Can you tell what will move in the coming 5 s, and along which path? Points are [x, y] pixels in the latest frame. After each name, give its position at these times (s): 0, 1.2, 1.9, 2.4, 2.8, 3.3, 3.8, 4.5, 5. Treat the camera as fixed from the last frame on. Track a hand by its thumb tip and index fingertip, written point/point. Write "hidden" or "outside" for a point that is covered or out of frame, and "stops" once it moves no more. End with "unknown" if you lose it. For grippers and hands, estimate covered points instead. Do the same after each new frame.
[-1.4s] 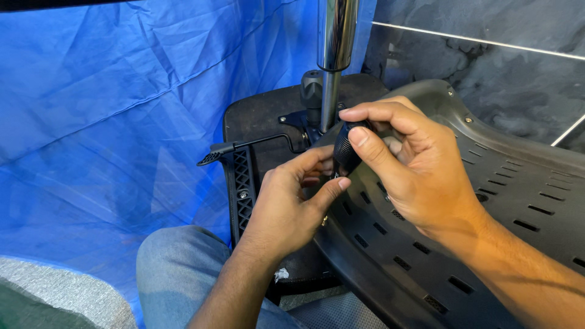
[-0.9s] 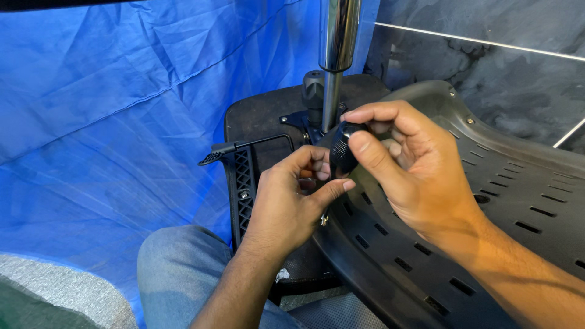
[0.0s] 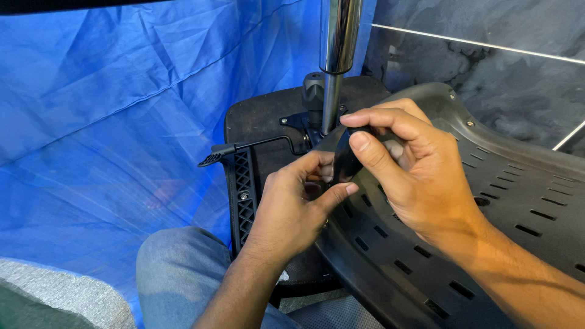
left hand: [356, 187]/[345, 167] [352, 185]/[354, 153] [352, 185]/[352, 154] [353, 186]/[343, 165] [354, 186]/[351, 156] [355, 186]/[342, 169] [351, 185]/[349, 161] [351, 185]/[353, 155] [355, 184]/[341, 165]
right hand: [357, 142]/[346, 127] [365, 139]/[354, 119] [366, 138]/[358, 120] [370, 139]/[356, 122] [364, 142]/[353, 122] [363, 145]/[355, 122] [363, 141]/[349, 119] [359, 143]/[352, 120] [363, 140]/[348, 119]

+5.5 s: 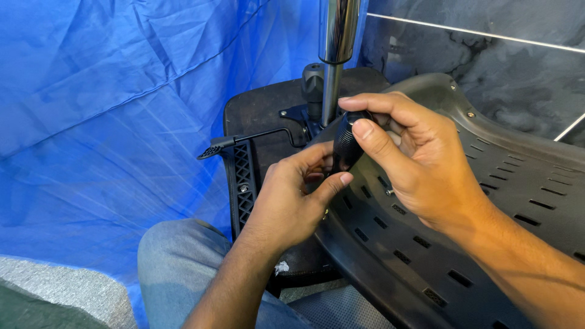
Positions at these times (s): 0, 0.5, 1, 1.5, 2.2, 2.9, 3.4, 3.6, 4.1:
left hand: [352, 177]/[350, 147] [358, 180]/[338, 168] [349, 182]/[347, 158] [356, 178]/[343, 158] [351, 178]/[340, 160] [353, 177]/[347, 159] [349, 176]/[345, 154] stops
right hand: [360, 131]/[344, 107] [359, 135]/[350, 115] [356, 136]/[342, 113] [364, 131]/[349, 119] [374, 125]/[354, 114] [361, 130]/[347, 114] [357, 126]/[344, 107] [362, 127]/[350, 109] [354, 134]/[349, 109]

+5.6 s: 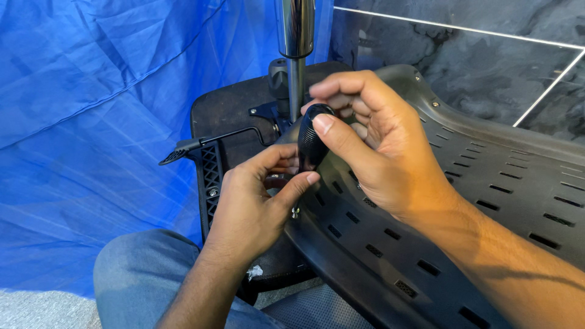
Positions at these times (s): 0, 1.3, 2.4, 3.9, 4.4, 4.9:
left hand: [316, 177]/[309, 155] [317, 178]/[313, 148] [319, 179]/[304, 163] [312, 177]/[303, 160] [318, 177]/[307, 149] [315, 176]/[297, 169]
right hand: [322, 125]/[314, 96] [318, 129]/[306, 108] [312, 135]/[301, 112] [319, 123]/[307, 101] [307, 134]/[300, 109] [314, 128]/[300, 104]

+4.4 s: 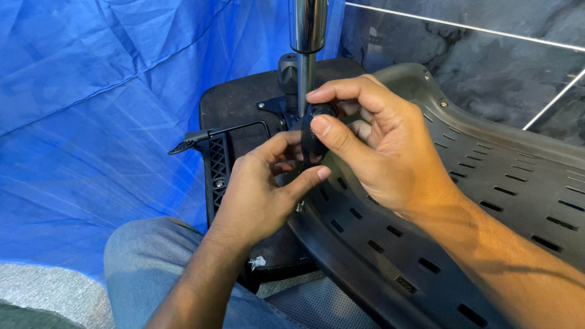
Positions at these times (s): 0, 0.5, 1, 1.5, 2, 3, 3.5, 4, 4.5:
left hand: [326, 171]/[316, 144] [324, 171]/[305, 164] [322, 168]/[323, 140] [330, 172]/[305, 162] [325, 169]/[321, 140] [332, 170]/[319, 153] [333, 169]/[319, 142] [333, 170]/[313, 154] [324, 168]/[317, 125]
right hand: [318, 128]/[312, 103] [325, 122]/[312, 98] [322, 127]/[308, 96] [317, 138]/[314, 102] [330, 124]/[316, 92] [335, 123]/[318, 93] [327, 131]/[321, 106] stops

